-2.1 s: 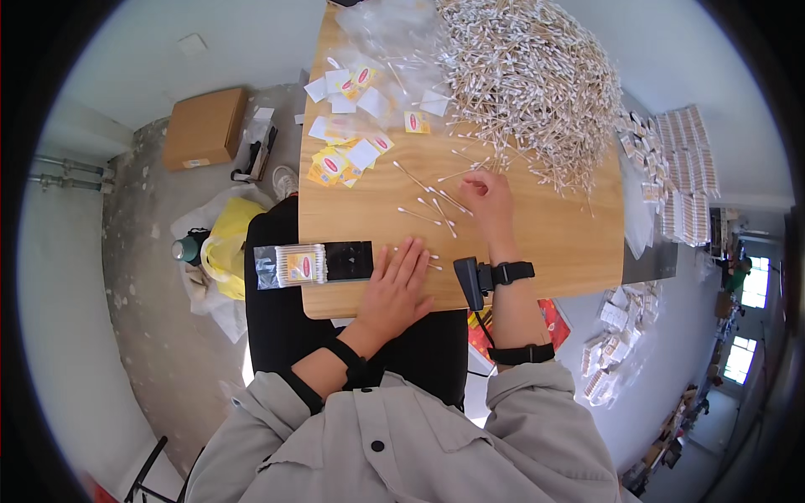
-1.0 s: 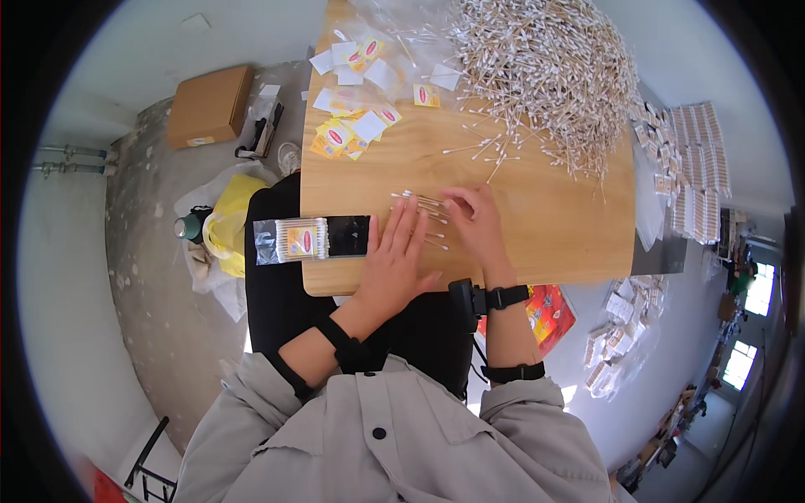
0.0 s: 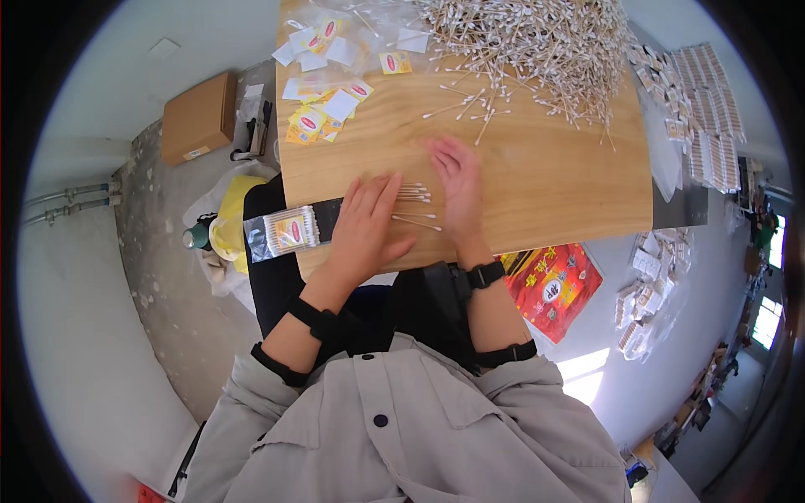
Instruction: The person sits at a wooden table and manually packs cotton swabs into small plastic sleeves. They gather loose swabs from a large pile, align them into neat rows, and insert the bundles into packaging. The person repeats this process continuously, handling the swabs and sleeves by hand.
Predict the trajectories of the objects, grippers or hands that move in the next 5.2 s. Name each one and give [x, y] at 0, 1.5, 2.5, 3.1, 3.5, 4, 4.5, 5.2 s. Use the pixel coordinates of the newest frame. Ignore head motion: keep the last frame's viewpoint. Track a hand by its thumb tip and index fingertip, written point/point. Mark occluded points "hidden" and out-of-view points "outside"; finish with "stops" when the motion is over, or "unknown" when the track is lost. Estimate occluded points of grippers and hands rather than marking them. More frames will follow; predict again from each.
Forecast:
left hand: [408, 242]/[394, 172] [408, 259]/[374, 187] [418, 233]/[394, 179] [423, 250]/[400, 187] [423, 251]/[400, 188] unknown
right hand: [469, 152]/[446, 136] [441, 196]/[440, 191] [438, 178]/[429, 160] [476, 155]/[480, 146] [484, 126]/[486, 114] [466, 113]/[465, 105] [412, 131]/[415, 125] [427, 151]/[429, 145]

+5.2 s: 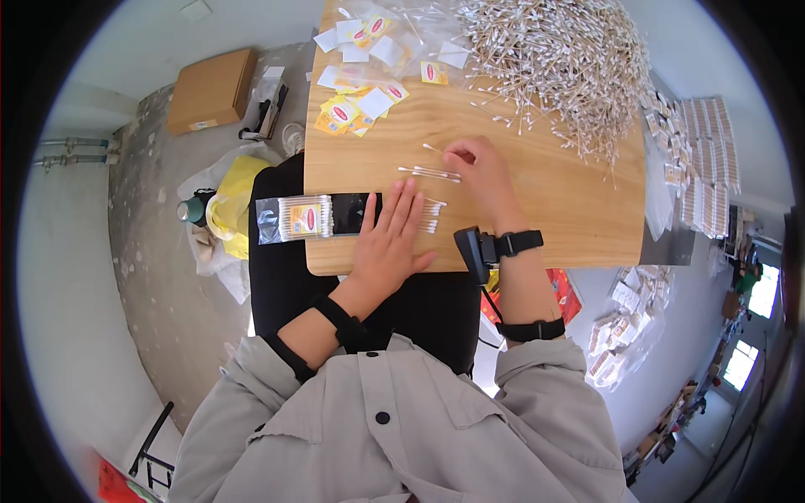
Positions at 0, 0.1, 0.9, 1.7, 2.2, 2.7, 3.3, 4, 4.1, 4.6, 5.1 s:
row of cotton swabs: [425, 215] [424, 216] [410, 211] [404, 214] [410, 215] [376, 212] [368, 213] [380, 210] [380, 211] [369, 213] [360, 214]
wooden cotton swab: [439, 151] [428, 169] hidden hidden hidden hidden hidden hidden hidden hidden hidden
left hand: [430, 255]/[417, 192] [430, 257]/[416, 192] [406, 256]/[379, 180] [411, 253]/[372, 182] [422, 259]/[408, 199] [391, 254]/[372, 199] [366, 235]/[352, 189] [398, 264]/[370, 198] [399, 264]/[371, 198] [397, 264]/[370, 200] [269, 194]/[279, 205]
right hand: [445, 163]/[448, 158] [438, 165]/[439, 161] [468, 185]/[452, 163] [448, 190]/[441, 166] [440, 192]/[434, 167] [398, 189]/[407, 166] [393, 188]/[395, 155] [416, 190]/[423, 160] [409, 189]/[412, 159] [389, 179]/[393, 153] [387, 177]/[387, 152]

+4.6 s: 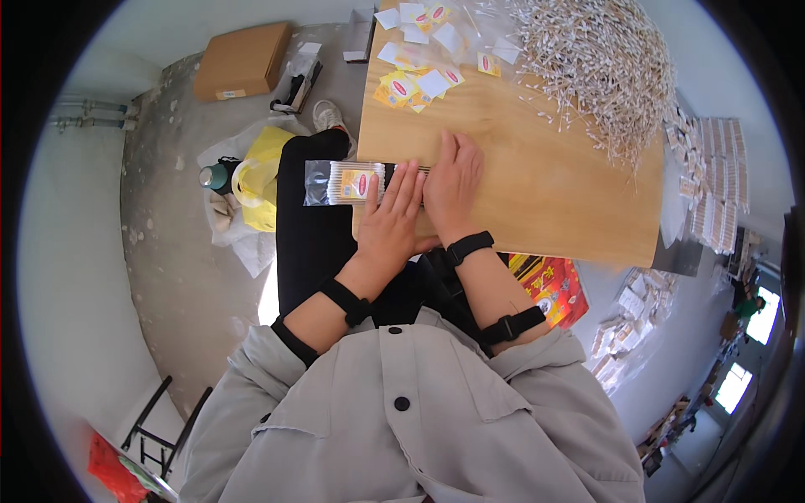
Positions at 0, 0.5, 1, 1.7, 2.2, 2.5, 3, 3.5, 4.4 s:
row of cotton swabs: [416, 186] [406, 187] [404, 190] [394, 188] [384, 187] [394, 186] hidden hidden hidden
left hand: [438, 239]/[420, 173] [315, 158]/[321, 171] [325, 168]/[338, 175] [326, 167]/[339, 174] [328, 165]/[340, 174] [323, 162]/[339, 173] [335, 165]/[345, 175] stops
right hand: [439, 156]/[446, 132] [436, 154]/[439, 131] [442, 161]/[442, 134] [421, 158]/[423, 131] [407, 155]/[411, 129] [442, 170]/[439, 151] [393, 169]/[399, 146] [390, 167]/[394, 144] [386, 152]/[388, 130]

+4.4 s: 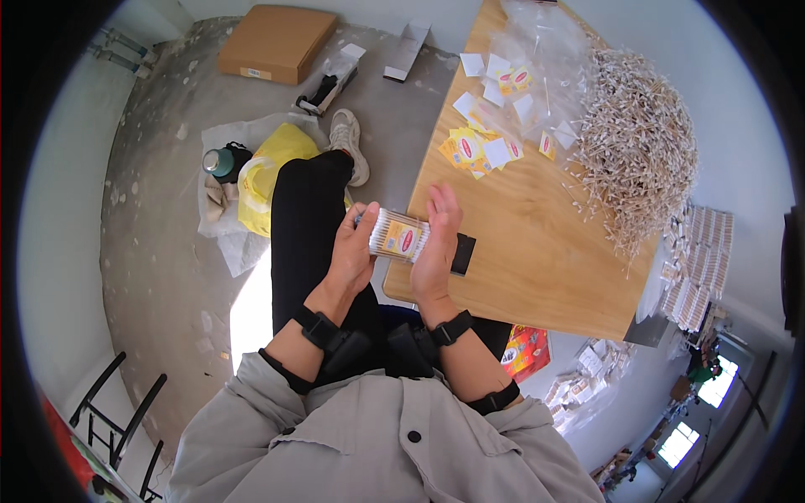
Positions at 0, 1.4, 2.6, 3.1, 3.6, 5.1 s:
clear plastic swab sleeve with yellow label: [399, 236] [395, 233] [383, 225] [335, 220] [365, 270] [402, 254]
left hand: [370, 203]/[375, 215] [386, 238]/[381, 234] [392, 224]/[386, 215] [357, 217]/[351, 202] [376, 273]/[386, 242] [403, 243]/[405, 225]
right hand: [441, 213]/[441, 184] [463, 219]/[450, 190] [427, 208]/[425, 177] [381, 190]/[378, 156] [414, 285]/[408, 264] [425, 293]/[431, 286]

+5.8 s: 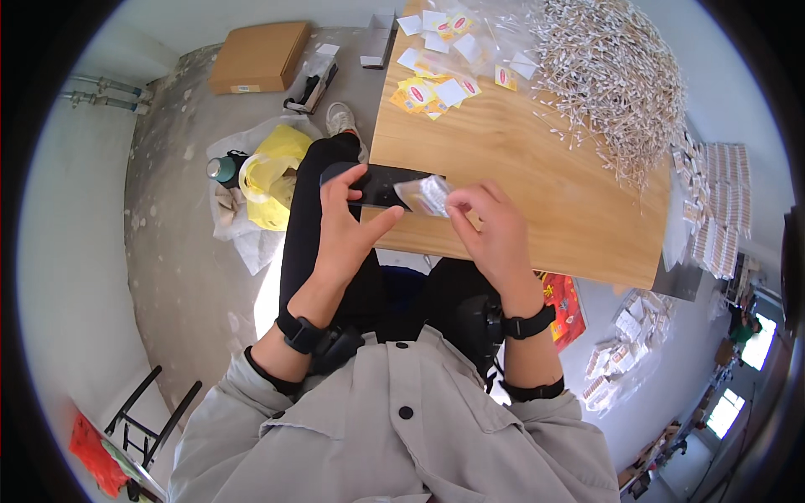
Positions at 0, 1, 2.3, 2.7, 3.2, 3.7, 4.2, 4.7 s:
clear plastic swab sleeve with yellow label: [425, 195] [436, 205] [425, 208] [420, 206] [415, 210] [417, 214] [428, 218] [433, 227]
left hand: [392, 209]/[361, 169] [414, 206]/[418, 193] [423, 199]/[418, 204] [409, 191]/[416, 202] [413, 225]/[410, 206] [418, 221]/[415, 211] [428, 228]/[427, 215] [424, 221]/[422, 224]
right hand: [452, 208]/[456, 200] [457, 210]/[459, 201] [437, 198]/[428, 200] [439, 197]/[422, 202] [440, 202]/[422, 205] [426, 215]/[421, 209] [442, 218]/[438, 209] [441, 222]/[434, 220]

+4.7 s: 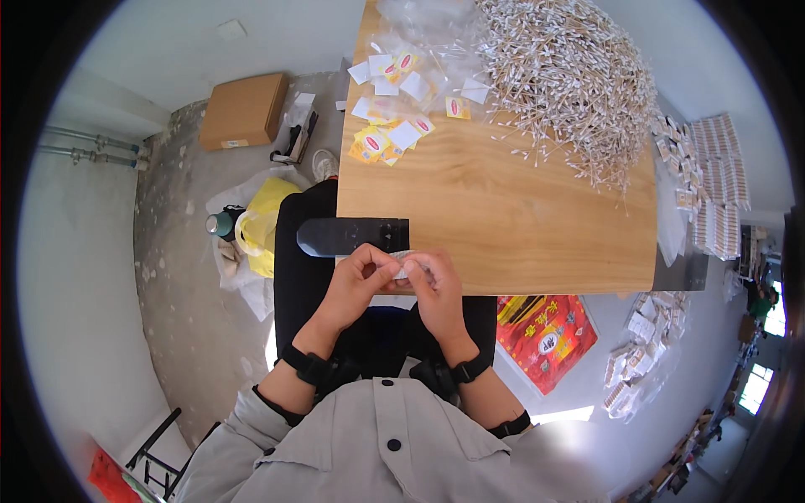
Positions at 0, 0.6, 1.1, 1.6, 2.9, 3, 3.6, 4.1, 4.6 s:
clear plastic swab sleeve with yellow label: [402, 269] [408, 266] [410, 265] [412, 260] [402, 263] [411, 250] [432, 297] [424, 300] [433, 300]
left hand: [393, 265]/[393, 267] [396, 271]/[409, 255] [408, 277]/[409, 257] [409, 270]/[406, 253] [398, 269]/[396, 252] [385, 272]/[379, 226] [441, 307]/[427, 278] [441, 306]/[429, 283] [442, 310]/[428, 290]
right hand: [409, 264]/[403, 262] [418, 253]/[409, 255] [423, 257]/[424, 239] [420, 268]/[416, 251] [411, 268]/[408, 255] [419, 258]/[419, 244] [441, 284]/[413, 274] [429, 290]/[401, 267] [429, 290]/[411, 267]

